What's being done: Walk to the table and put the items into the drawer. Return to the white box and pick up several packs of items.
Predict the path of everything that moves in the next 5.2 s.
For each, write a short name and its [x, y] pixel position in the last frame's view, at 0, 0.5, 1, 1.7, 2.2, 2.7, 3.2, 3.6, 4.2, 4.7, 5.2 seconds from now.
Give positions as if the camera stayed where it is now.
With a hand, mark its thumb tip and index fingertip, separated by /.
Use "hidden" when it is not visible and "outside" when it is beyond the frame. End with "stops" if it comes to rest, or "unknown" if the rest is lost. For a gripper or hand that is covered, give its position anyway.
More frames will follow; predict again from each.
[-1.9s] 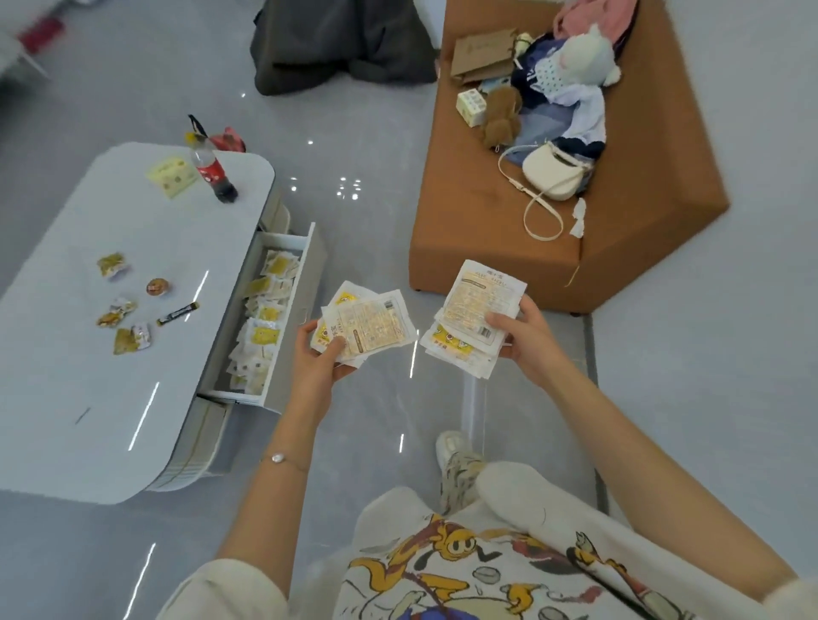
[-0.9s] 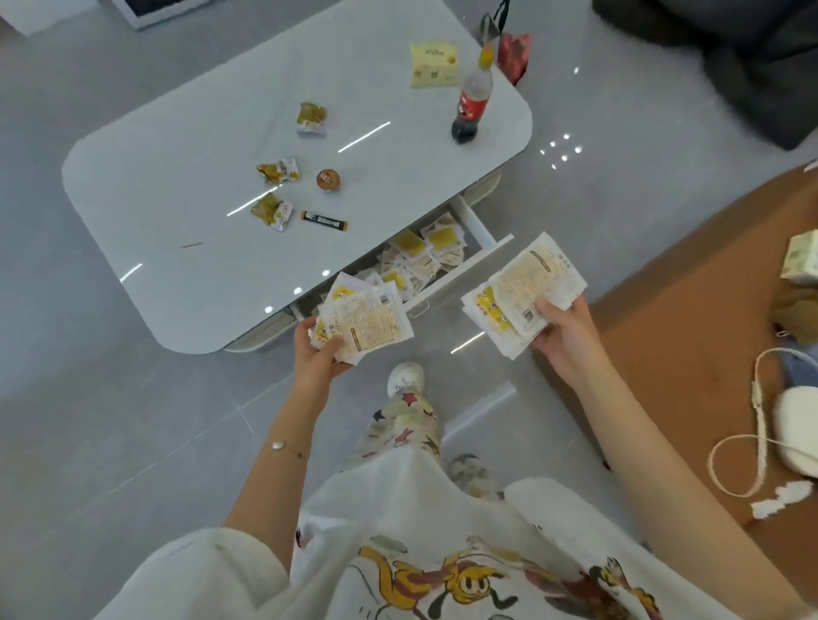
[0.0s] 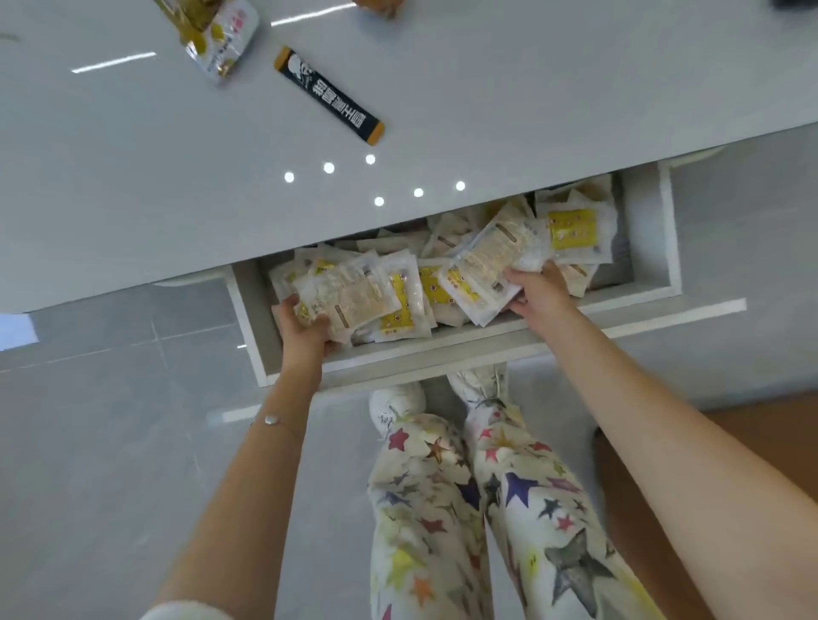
bunch of white and yellow snack packets: [348, 295] [330, 319] [330, 319] hidden hidden hidden hidden hidden hidden hidden hidden
bunch of white and yellow snack packets: [491, 260] [502, 288] [502, 288] hidden hidden hidden hidden hidden hidden hidden hidden
left hand: [322, 322]/[302, 298] [206, 260]/[149, 178] unknown
right hand: [501, 274]/[517, 259] [557, 191]/[566, 78] unknown

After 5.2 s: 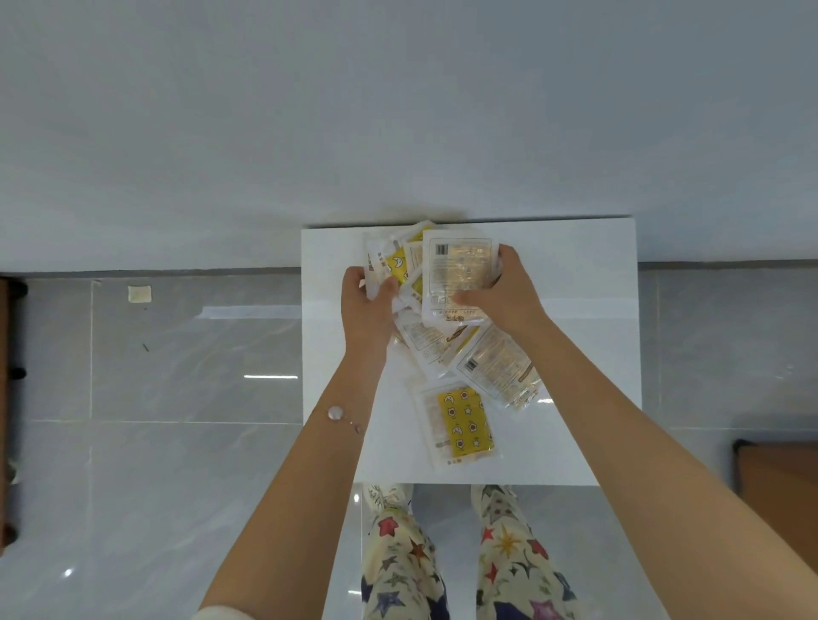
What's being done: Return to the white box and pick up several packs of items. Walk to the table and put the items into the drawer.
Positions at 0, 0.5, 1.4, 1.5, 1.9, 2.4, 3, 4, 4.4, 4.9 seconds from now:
bunch of white and yellow snack packets: [395, 265] [341, 312] hidden hidden hidden outside outside outside outside outside
bunch of white and yellow snack packets: [459, 276] [488, 299] hidden hidden hidden hidden outside outside outside outside
left hand: [391, 279]/[380, 277] [310, 327]/[299, 327] unknown
right hand: [451, 297]/[482, 252] [483, 313]/[485, 290] unknown

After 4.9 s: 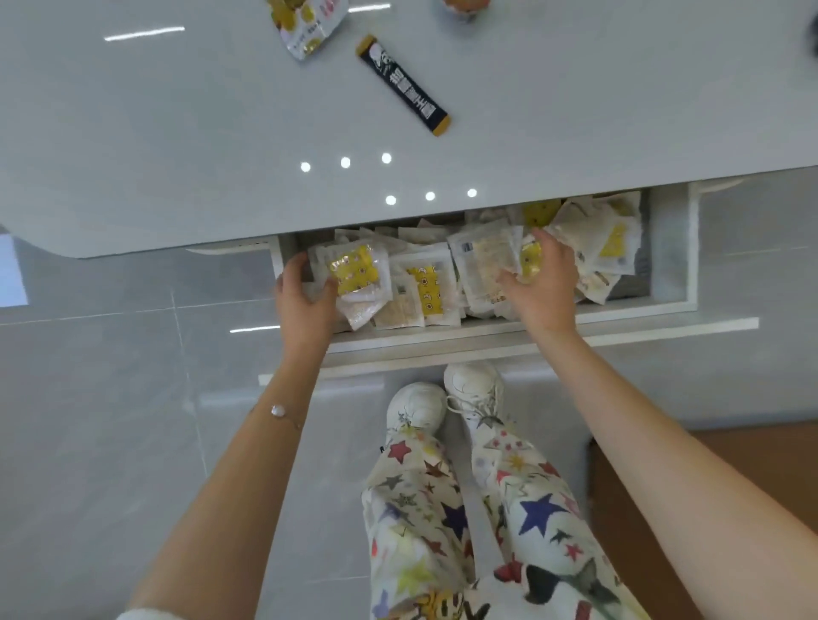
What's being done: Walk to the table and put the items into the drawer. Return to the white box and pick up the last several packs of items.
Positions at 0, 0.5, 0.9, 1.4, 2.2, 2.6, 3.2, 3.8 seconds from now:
bunch of white and yellow snack packets: [354, 272] [326, 287] [326, 287] [326, 287] hidden hidden hidden hidden
bunch of white and yellow snack packets: [489, 266] [499, 292] [499, 292] hidden hidden hidden hidden hidden
left hand: [332, 279]/[304, 254] [166, 339]/[59, 158] unknown
right hand: [501, 269]/[530, 230] [573, 289]/[541, 44] unknown

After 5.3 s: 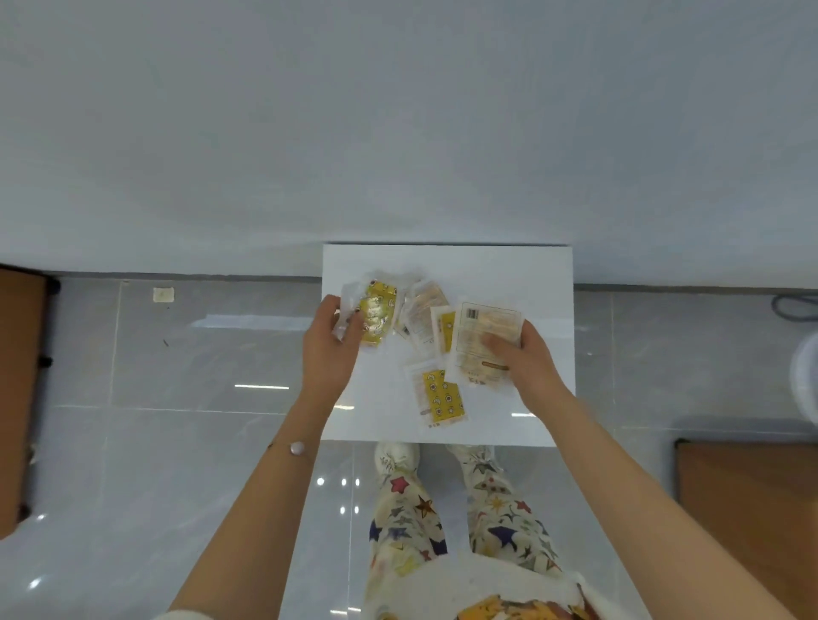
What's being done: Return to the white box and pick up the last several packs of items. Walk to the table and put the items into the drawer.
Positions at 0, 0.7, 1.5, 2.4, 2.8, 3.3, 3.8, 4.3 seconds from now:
bunch of white and yellow snack packets: [376, 311] [113, 616] outside outside outside outside outside outside
bunch of white and yellow snack packets: [481, 341] [307, 494] outside outside outside outside outside outside
left hand: [357, 314]/[353, 322] outside outside outside outside outside outside outside
right hand: [482, 336]/[490, 320] [289, 467]/[302, 410] outside outside outside outside outside outside

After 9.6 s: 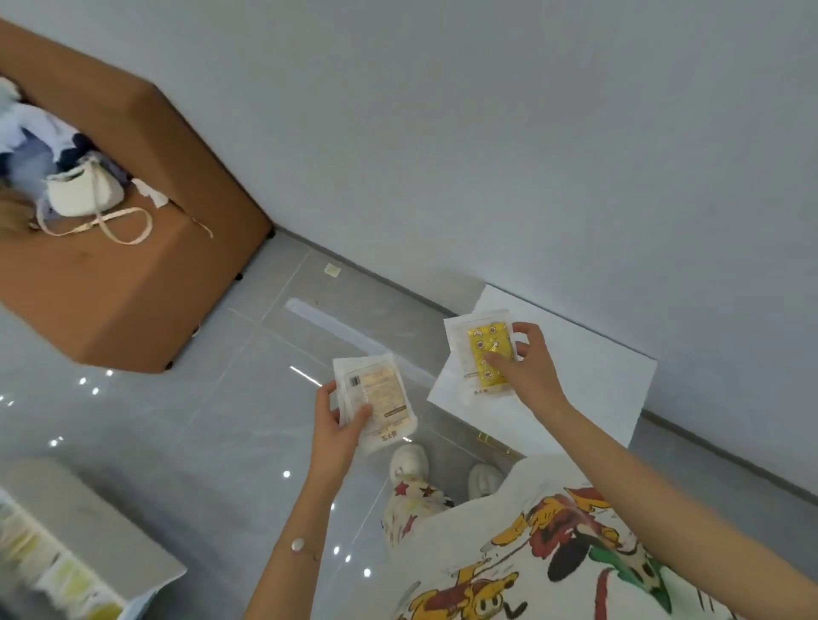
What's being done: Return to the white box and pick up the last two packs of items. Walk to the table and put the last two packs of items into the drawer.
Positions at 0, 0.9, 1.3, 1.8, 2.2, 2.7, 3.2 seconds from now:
white packets with beige printed backs: [376, 400] [10, 535] outside outside outside outside [73, 588]
white packet with yellow patterned front: [483, 354] [27, 449] outside outside outside outside outside
left hand: [369, 406]/[345, 384] [4, 546]/outside outside outside outside outside [64, 589]/[71, 604]
right hand: [483, 352]/[506, 329] [36, 444]/[31, 407] outside outside outside outside outside

